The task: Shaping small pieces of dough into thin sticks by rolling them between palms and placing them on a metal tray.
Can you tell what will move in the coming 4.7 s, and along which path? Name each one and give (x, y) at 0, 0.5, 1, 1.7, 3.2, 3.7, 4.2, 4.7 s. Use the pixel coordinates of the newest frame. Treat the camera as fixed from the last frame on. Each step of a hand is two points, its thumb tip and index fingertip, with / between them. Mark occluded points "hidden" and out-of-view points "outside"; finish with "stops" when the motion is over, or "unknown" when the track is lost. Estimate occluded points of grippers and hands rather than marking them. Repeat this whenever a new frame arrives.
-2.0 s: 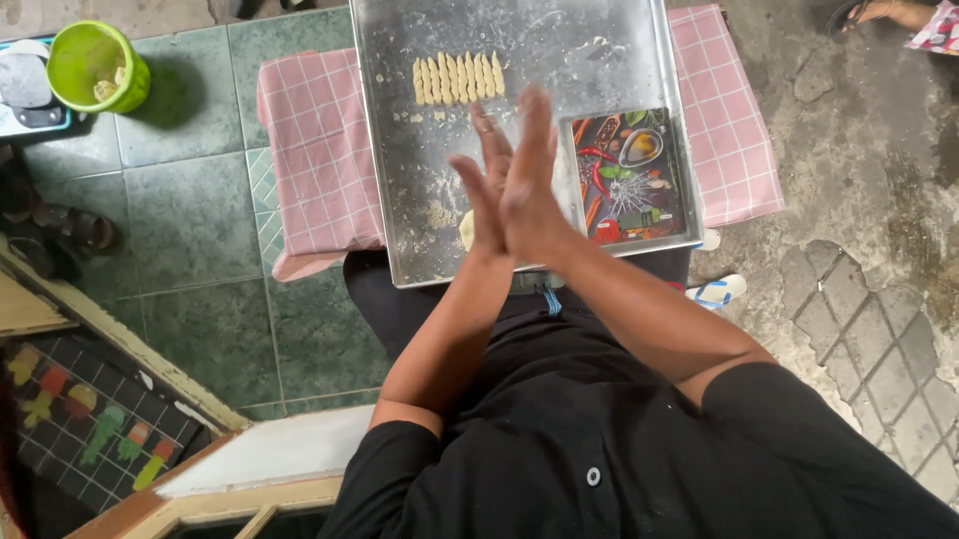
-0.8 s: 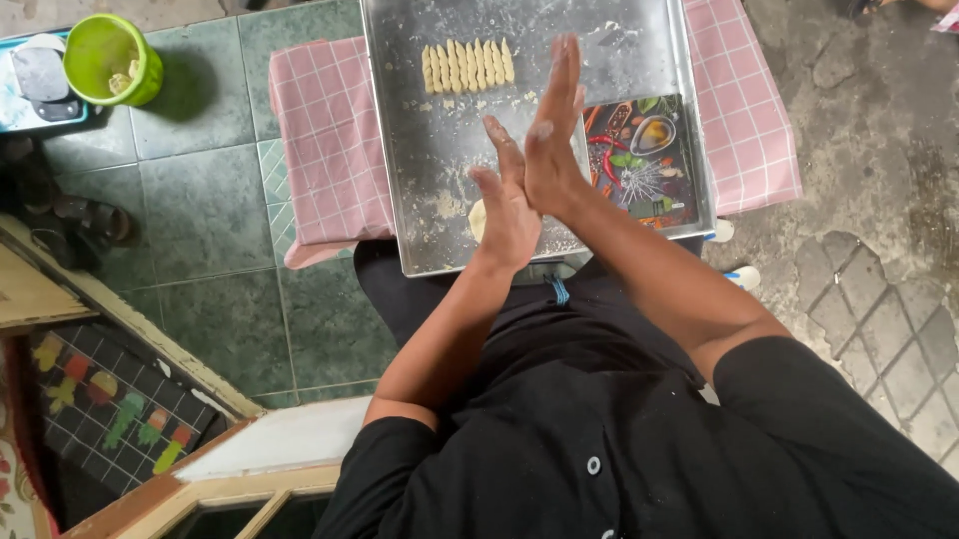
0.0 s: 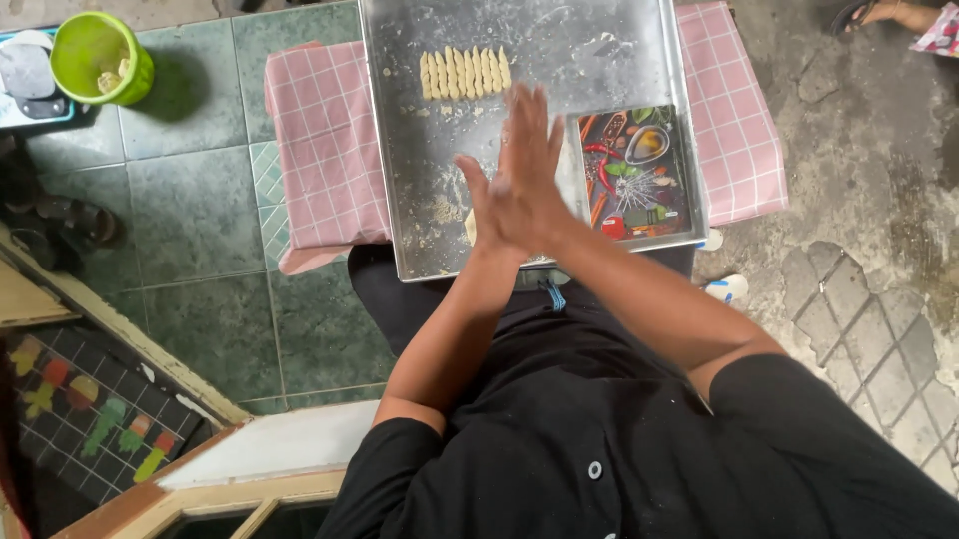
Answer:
left hand: (461, 185)/(530, 122) (455, 170)/(534, 140) (404, 185)/(494, 95) (480, 199)/(506, 140) (452, 179)/(540, 101) (446, 169)/(525, 138) (435, 174)/(514, 137) (431, 186)/(471, 133)
right hand: (462, 158)/(513, 90) (568, 58)/(536, 31) (546, 210)/(551, 198) (571, 151)/(574, 59) (495, 144)/(541, 82) (496, 115)/(542, 44) (563, 212)/(549, 218) (501, 142)/(537, 78)

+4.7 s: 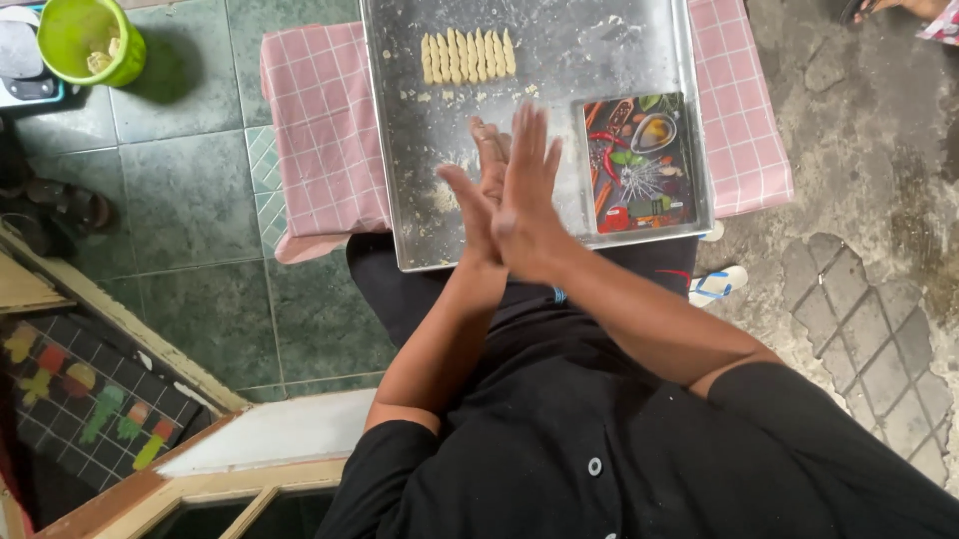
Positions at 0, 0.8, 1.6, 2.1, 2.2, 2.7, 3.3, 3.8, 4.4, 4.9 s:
thin dough stick: (525, 186) (526, 187) (526, 196) (531, 200) (538, 198) (542, 182) (526, 170) (533, 177) (541, 184) (531, 161)
left hand: (433, 171)/(474, 115) (447, 161)/(523, 140) (441, 149)/(531, 106) (422, 150)/(496, 102) (421, 149)/(493, 105) (467, 150)/(543, 122) (462, 155)/(549, 109) (462, 158)/(533, 86) (453, 152)/(542, 121) (408, 130)/(507, 66)
right hand: (507, 126)/(545, 58) (549, 95)/(577, 40) (584, 168)/(530, 195) (561, 217)/(564, 202) (566, 207)/(568, 191) (510, 129)/(520, 104) (528, 104)/(577, 13) (512, 122)/(554, 48) (615, 56)/(584, 35) (566, 195)/(567, 181)

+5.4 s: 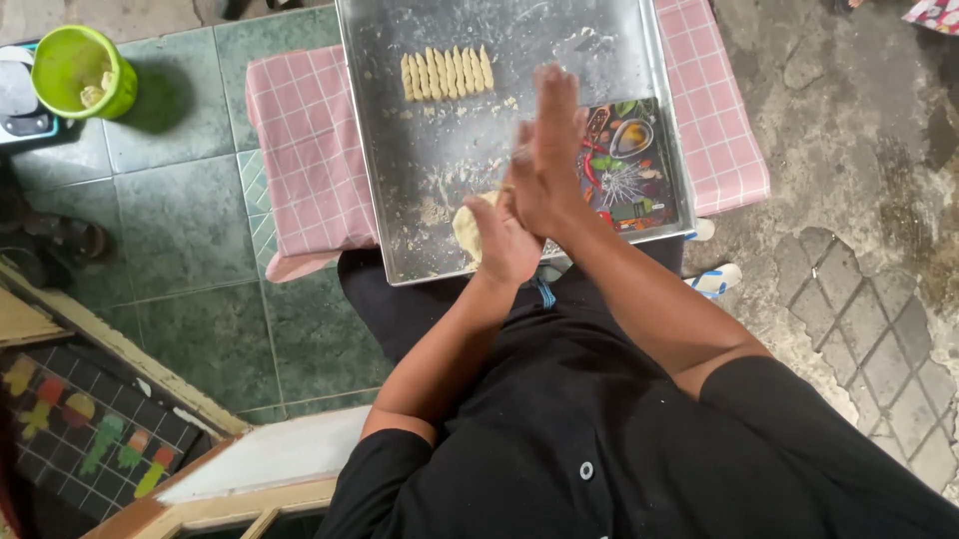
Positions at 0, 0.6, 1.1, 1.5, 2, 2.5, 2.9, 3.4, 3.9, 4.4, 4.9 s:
thin dough stick: (508, 178) (505, 188) (509, 193) (515, 188) (522, 183) (561, 191) (518, 184) (523, 190) (528, 195) (521, 206) (499, 198)
left hand: (450, 196)/(533, 130) (409, 186)/(489, 114) (428, 176)/(501, 107) (456, 193)/(500, 114) (419, 176)/(500, 118) (396, 177)/(449, 125) (466, 164)/(536, 130) (467, 189)/(482, 128) (446, 176)/(525, 148) (469, 165)/(499, 130) (457, 159)/(483, 117)
right hand: (516, 155)/(547, 72) (540, 136)/(513, 96) (509, 192)/(526, 140) (541, 143)/(540, 81) (586, 164)/(542, 191) (566, 196)/(567, 176) (504, 145)/(517, 106) (515, 121)/(565, 60) (542, 106)/(549, 59) (567, 205)/(544, 205) (543, 213)/(542, 203)

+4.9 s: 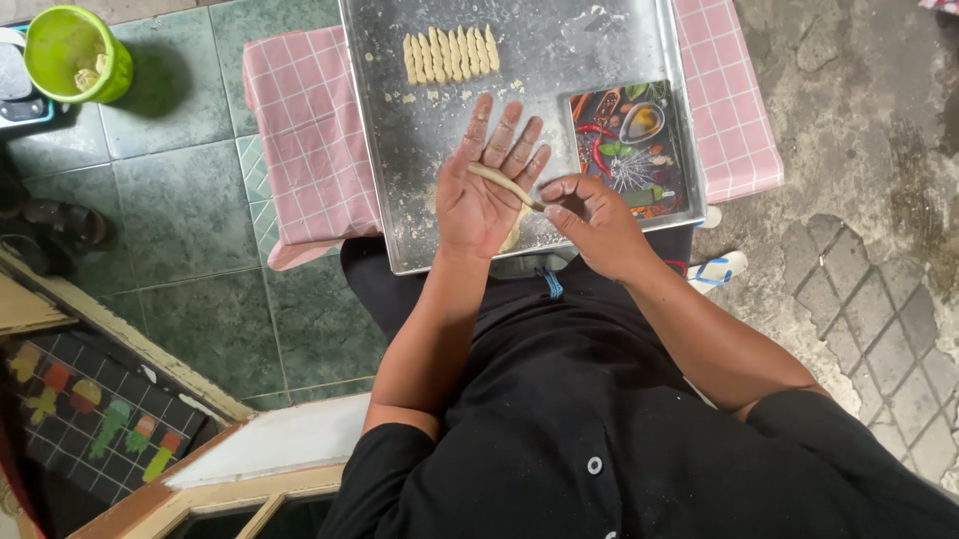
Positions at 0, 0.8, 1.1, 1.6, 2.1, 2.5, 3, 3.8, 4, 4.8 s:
thin dough stick: (506, 184) (531, 193) (539, 196) (531, 189) (528, 180) (530, 193) (529, 188) (527, 177) (534, 193) (514, 188)
left hand: (464, 144)/(491, 100) (448, 166)/(506, 97) (453, 153)/(526, 125) (426, 153)/(448, 143) (487, 210)/(515, 209) (503, 171)/(535, 167) (477, 140)/(498, 52) (457, 146)/(524, 126) (451, 147)/(521, 126) (465, 143)/(490, 135)
right hand: (552, 201)/(551, 191) (507, 119)/(553, 28) (555, 71)/(546, 41) (554, 193)/(555, 174) (541, 189)/(540, 170) (548, 210)/(546, 192) (577, 105)/(586, 7) (584, 109)/(520, 139) (575, 155)/(521, 187) (530, 200)/(526, 193)

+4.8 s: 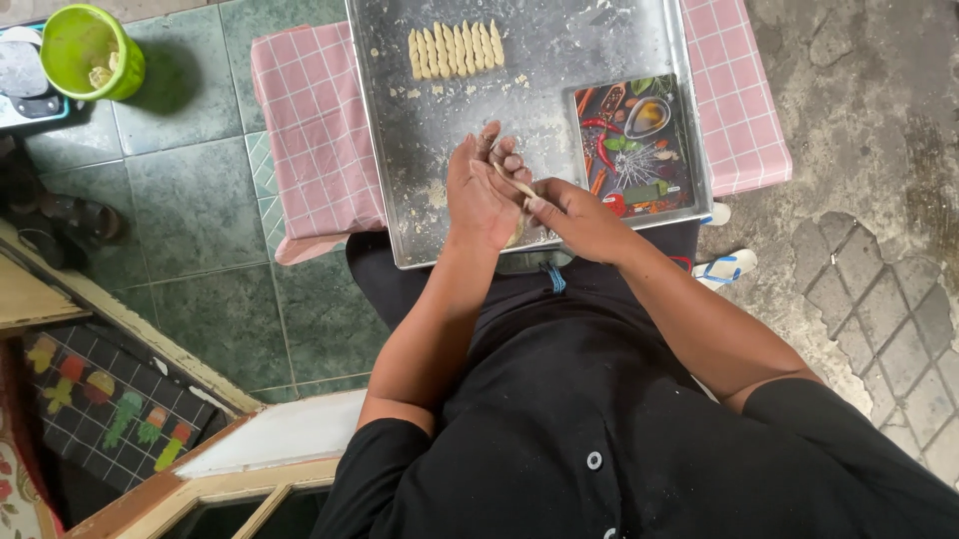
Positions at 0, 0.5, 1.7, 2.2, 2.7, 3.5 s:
thin dough stick: (518, 184) hidden (515, 158) (505, 135) (488, 101) hidden
left hand: (469, 139)/(495, 131) (483, 131)/(505, 88) (490, 163)/(486, 149) (511, 142)/(503, 136) (493, 121)/(510, 98) (490, 172)/(511, 94)
right hand: (534, 197)/(530, 189) (563, 65)/(530, 31) (532, 143)/(533, 138) (516, 140)/(512, 133) (513, 127)/(532, 87) (543, 86)/(570, 11)

